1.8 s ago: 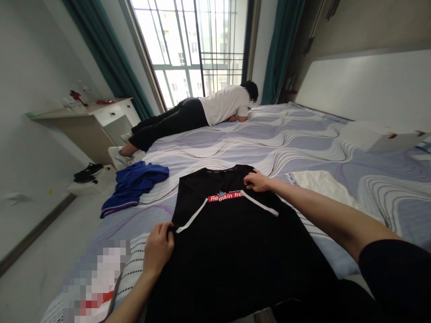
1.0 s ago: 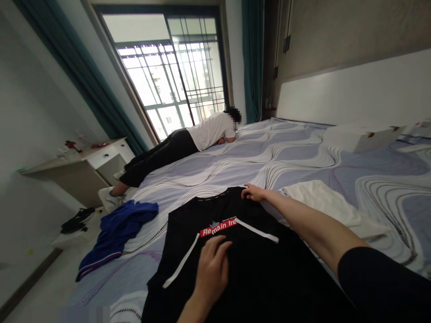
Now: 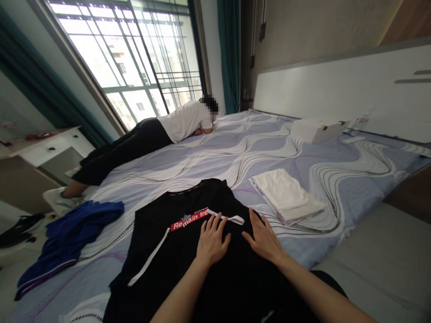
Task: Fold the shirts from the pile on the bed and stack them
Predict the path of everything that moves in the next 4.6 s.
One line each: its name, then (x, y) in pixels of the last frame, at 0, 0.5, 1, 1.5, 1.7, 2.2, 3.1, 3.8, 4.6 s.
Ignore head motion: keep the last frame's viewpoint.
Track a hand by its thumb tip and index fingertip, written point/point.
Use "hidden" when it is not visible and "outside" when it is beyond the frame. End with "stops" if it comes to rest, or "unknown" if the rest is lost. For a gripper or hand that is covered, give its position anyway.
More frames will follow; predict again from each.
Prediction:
black sleeveless shirt with red logo: (202, 256) (192, 250) (209, 258) (209, 255) (208, 256) (209, 257) (202, 267) (198, 278) (199, 248)
left hand: (227, 234)/(227, 218) (230, 185)/(222, 186) (230, 191)/(220, 195) (222, 191)/(219, 197) (221, 191)/(218, 197) (188, 197)/(190, 196) (165, 217)/(167, 210) (127, 285)/(127, 261) (147, 214)/(145, 221)
right hand: (245, 232)/(249, 208) (245, 232)/(242, 214) (249, 230)/(246, 213) (246, 233)/(240, 220) (247, 232)/(242, 219) (246, 234)/(239, 220) (247, 234)/(240, 223) (248, 234)/(241, 220) (227, 189)/(233, 184)

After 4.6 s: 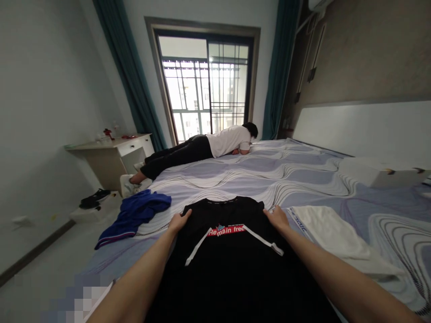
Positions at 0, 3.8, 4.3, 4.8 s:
black sleeveless shirt with red logo: (229, 262) hidden hidden (220, 313)

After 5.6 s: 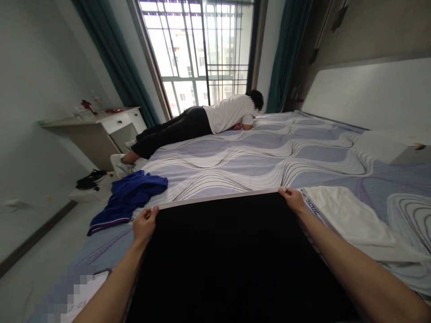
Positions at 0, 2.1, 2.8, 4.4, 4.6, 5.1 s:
black sleeveless shirt with red logo: (229, 256) (235, 288) (228, 264) (228, 288) (227, 280) (229, 301)
left hand: (159, 208)/(157, 212) outside/(159, 297) (225, 232)/(221, 213) outside unknown
right hand: (278, 189)/(280, 196) (320, 299)/(316, 272) (226, 226)/(229, 209) outside/(331, 317) outside/(334, 310) outside/(331, 312)

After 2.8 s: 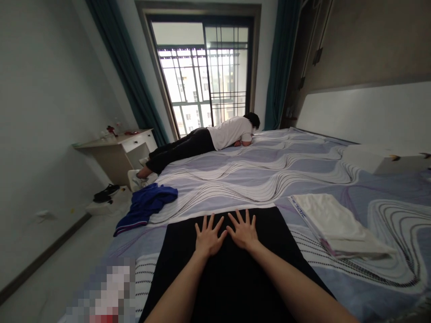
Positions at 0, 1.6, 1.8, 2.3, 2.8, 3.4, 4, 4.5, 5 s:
black sleeveless shirt with red logo: (229, 260) (228, 273) (228, 273) (228, 280) (228, 273) (224, 244) (225, 238) (224, 242) (226, 242)
left hand: (226, 232)/(223, 218) outside unknown
right hand: (227, 228)/(229, 214) outside/(312, 298) (331, 318)/(315, 294) (323, 306)/(311, 293) (320, 267)/(309, 263) (280, 214)/(280, 219) (269, 205)/(272, 200) (238, 227)/(242, 215) (271, 226)/(278, 215)

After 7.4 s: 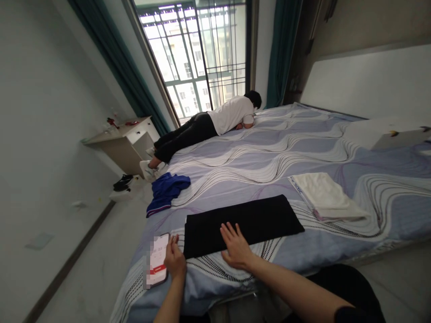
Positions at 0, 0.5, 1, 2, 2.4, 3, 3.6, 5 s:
black sleeveless shirt with red logo: (241, 224) (238, 224) (266, 213) (266, 221) (250, 231) (257, 233) (257, 230) (313, 262)
left hand: (173, 244)/(173, 236) (177, 244)/(173, 236) (180, 241)/(175, 235) (238, 237)/(237, 223) (220, 249)/(215, 235) (229, 248)/(231, 230) (241, 221)/(239, 209) (289, 253)/(292, 241)
right hand: (223, 249)/(222, 226) (197, 244)/(196, 228) (272, 207)/(271, 204) (273, 217)/(275, 216) (257, 225)/(260, 222) (272, 224)/(274, 211) (251, 220)/(251, 208) (302, 243)/(297, 229)

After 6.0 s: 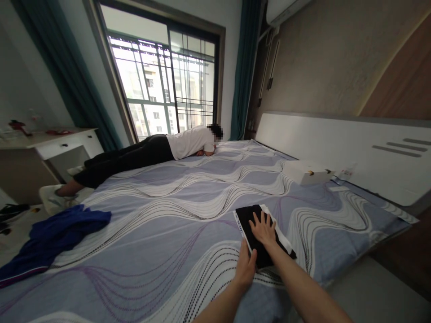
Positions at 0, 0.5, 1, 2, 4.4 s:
black sleeveless shirt with red logo: (263, 235) (263, 234) (262, 232) (259, 251) (259, 251)
blue shirt with striped trim: (54, 235) (54, 235) (54, 235) (54, 235) (137, 307)
left hand: (256, 251)/(248, 236) (265, 273)/(255, 244) (254, 269)/(260, 250) (179, 300)/(184, 276) outside
right hand: (252, 219)/(256, 211) (240, 220)/(244, 212) (244, 216)/(246, 210) (182, 299)/(184, 276) unknown

